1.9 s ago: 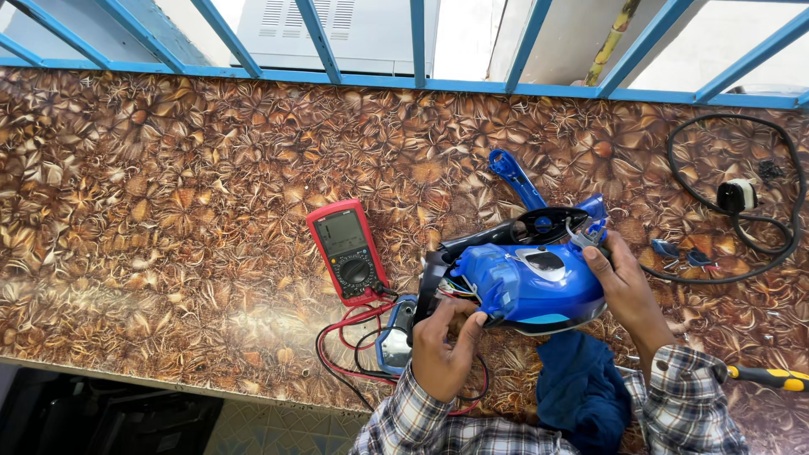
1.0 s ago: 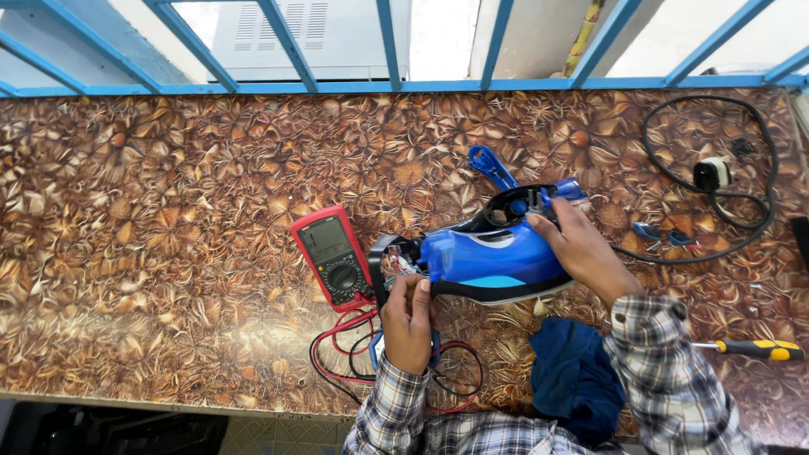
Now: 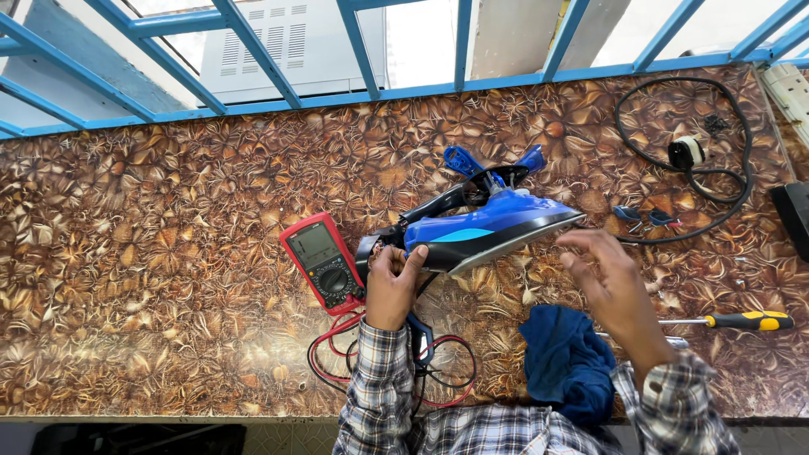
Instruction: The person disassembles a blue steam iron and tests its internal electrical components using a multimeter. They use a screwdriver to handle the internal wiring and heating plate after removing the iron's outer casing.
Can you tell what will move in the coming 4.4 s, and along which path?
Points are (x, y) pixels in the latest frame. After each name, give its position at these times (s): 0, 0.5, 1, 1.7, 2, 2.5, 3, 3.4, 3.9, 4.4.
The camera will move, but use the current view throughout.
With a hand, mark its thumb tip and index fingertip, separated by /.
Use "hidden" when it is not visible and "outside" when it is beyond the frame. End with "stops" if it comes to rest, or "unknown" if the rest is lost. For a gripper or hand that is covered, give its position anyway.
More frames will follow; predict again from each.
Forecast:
blue steam iron body: (487, 231) (492, 232) (489, 233) (504, 228) (503, 237) (517, 267) (511, 276) (501, 267) (501, 264) (500, 257)
black iron handle assembly: (436, 205) (444, 205) (446, 205) (463, 198) (460, 201) (461, 217) (466, 224) (470, 208) (464, 204) (460, 203)
left hand: (421, 249)/(408, 267) (428, 252)/(408, 270) (431, 276)/(410, 275) (469, 234)/(442, 208) (488, 280)/(466, 231) (494, 325)/(485, 247) (489, 336)/(498, 258) (483, 315)/(502, 253) (489, 318)/(487, 243) (499, 308)/(505, 241)
right hand: (570, 256)/(560, 243) (540, 326)/(534, 313) (523, 336)/(515, 330) (519, 337)/(514, 328) (547, 348)/(536, 338) (612, 306)/(603, 287) (606, 291)/(606, 269) (534, 274)/(551, 227) (534, 269)/(543, 235) (533, 261)/(541, 227)

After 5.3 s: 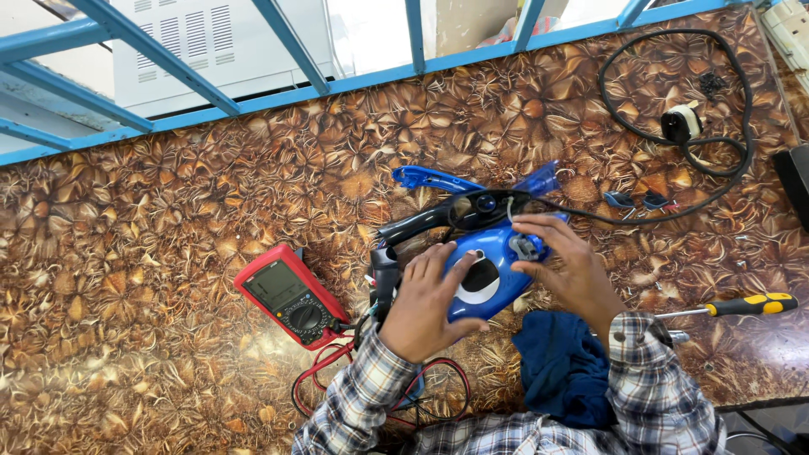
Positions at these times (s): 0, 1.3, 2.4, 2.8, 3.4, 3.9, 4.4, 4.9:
blue steam iron body: (483, 272) (496, 235) (498, 240) (504, 262) (527, 242) (554, 240) (559, 246) (551, 241)
black iron handle assembly: (420, 222) (426, 216) (428, 220) (435, 235) (444, 218) (451, 220) stops
left hand: (489, 328)/(475, 256) (469, 302)/(468, 268) (468, 305)/(469, 272) (460, 327)/(471, 292) (491, 313)/(492, 277) (520, 310)/(515, 275) (492, 326)/(501, 281) (496, 328)/(500, 286)
right hand: (512, 269)/(512, 229) (507, 198)/(515, 163) (512, 202)/(518, 168) (533, 234)/(541, 196) (537, 234)/(554, 188) (563, 317)/(570, 278) (565, 316)/(571, 277) (567, 308)/(569, 271)

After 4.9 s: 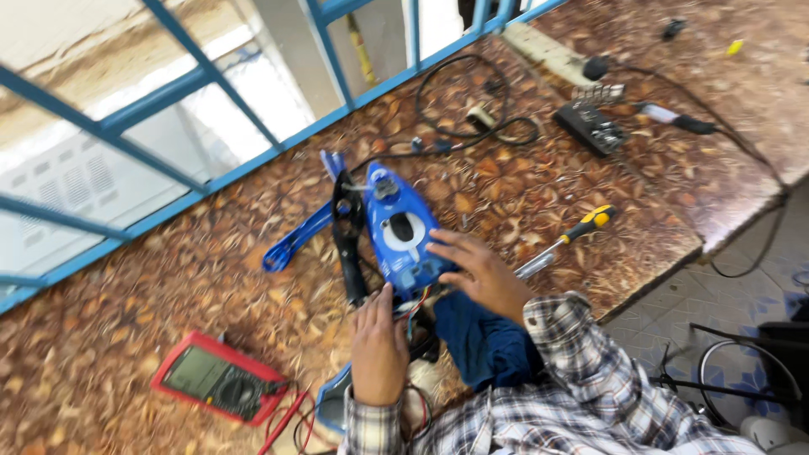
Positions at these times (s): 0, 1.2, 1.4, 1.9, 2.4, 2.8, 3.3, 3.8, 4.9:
left hand: (401, 323)/(389, 286) (409, 325)/(388, 287) (408, 325)/(388, 286) (407, 324)/(387, 287) (403, 324)/(402, 305) (398, 339)/(409, 312) (394, 347)/(408, 316) (431, 335)/(427, 324) (396, 302)/(382, 286)

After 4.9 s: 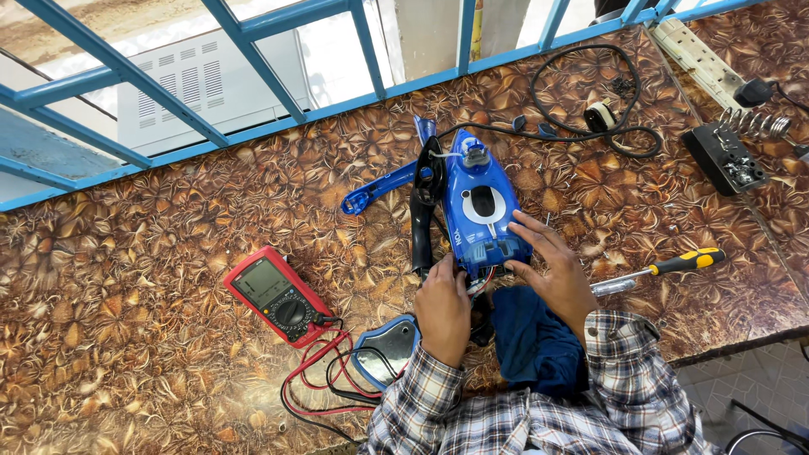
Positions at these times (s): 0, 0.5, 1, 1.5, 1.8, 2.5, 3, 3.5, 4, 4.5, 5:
left hand: (461, 276)/(451, 256) (461, 277)/(453, 259) (459, 275)/(454, 261) (456, 276)/(452, 263) (457, 278)/(451, 262) (463, 285)/(448, 254) (458, 289)/(463, 237) (463, 286)/(460, 241) (467, 284)/(452, 245) (465, 288)/(452, 247) (449, 284)/(463, 269)
right hand: (505, 265)/(506, 226) (475, 278)/(503, 222) (461, 267)/(491, 214) (460, 265)/(488, 216) (460, 267)/(488, 217) (510, 278)/(516, 232) (512, 277)/(516, 237) (515, 278)/(528, 236) (514, 278)/(529, 235) (511, 279)/(518, 239) (492, 271)/(502, 222)

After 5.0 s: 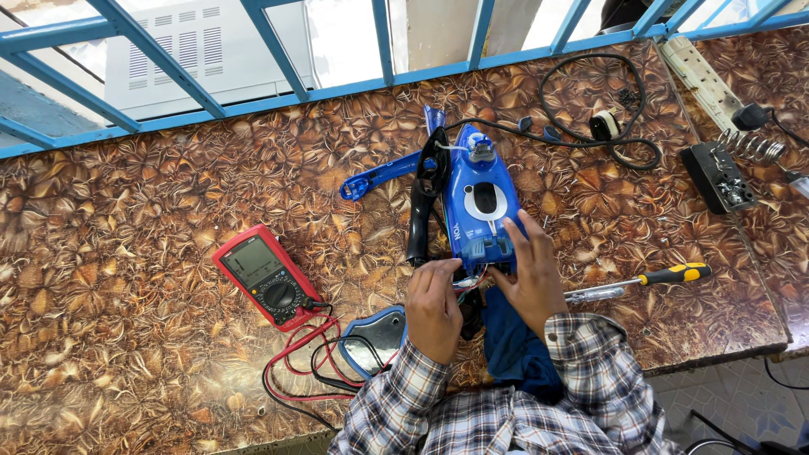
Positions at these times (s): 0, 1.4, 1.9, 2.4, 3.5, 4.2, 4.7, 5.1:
blue steam iron body: (483, 200) (468, 200) (469, 218) (463, 223) (461, 226) (466, 225) (473, 218) (454, 226)
black iron handle assembly: (420, 215) (420, 215) (419, 209) (422, 216) (406, 231) (407, 218) (407, 218) (406, 191)
left hand: (448, 278)/(463, 264) (433, 290)/(439, 262) (402, 226)/(384, 207) (418, 236)/(410, 215) (400, 246)/(393, 220) (446, 261)/(417, 231) (528, 281)/(467, 220) (442, 288)/(452, 214)
right hand: (490, 268)/(506, 220) (477, 261)/(472, 220) (482, 281)/(493, 242) (472, 286)/(476, 253) (494, 249)/(498, 222) (452, 198)/(445, 159) (453, 188)/(455, 157) (489, 218)/(500, 179)

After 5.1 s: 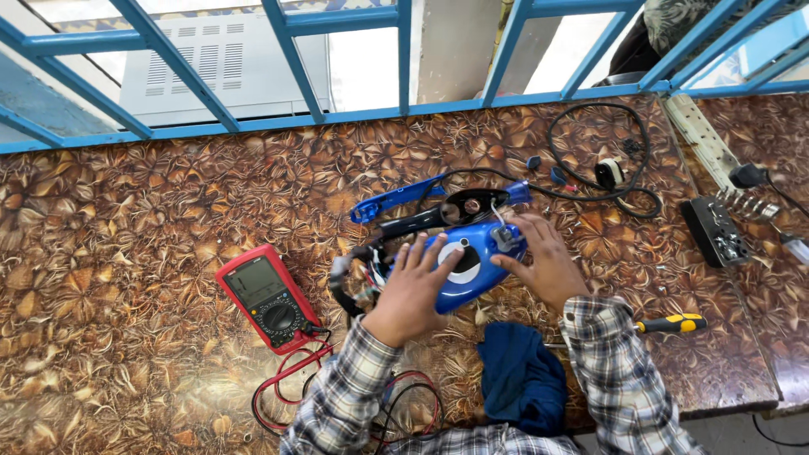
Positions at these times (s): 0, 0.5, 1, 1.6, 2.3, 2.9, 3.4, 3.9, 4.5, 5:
blue steam iron body: (460, 263) (456, 273) (469, 280) (480, 275) (496, 263) (498, 260) (494, 253) (484, 248) (480, 251) (477, 252)
black iron handle assembly: (415, 224) (434, 215) stops
left hand: (444, 325)/(459, 252) (419, 312)/(451, 253) (458, 303)/(461, 260) (526, 280)/(526, 273) (524, 276)/(525, 263) (508, 271)/(508, 264) (496, 260)/(490, 255) (482, 255)/(478, 249) (485, 270)/(486, 258) (489, 274)/(499, 259)
right hand: (495, 258)/(508, 220) (517, 300)/(517, 269) (545, 322)/(543, 298) (532, 392)/(534, 375) (557, 378)/(545, 375) (552, 374)/(543, 373) (549, 371)/(538, 369) (543, 373)/(536, 371) stops

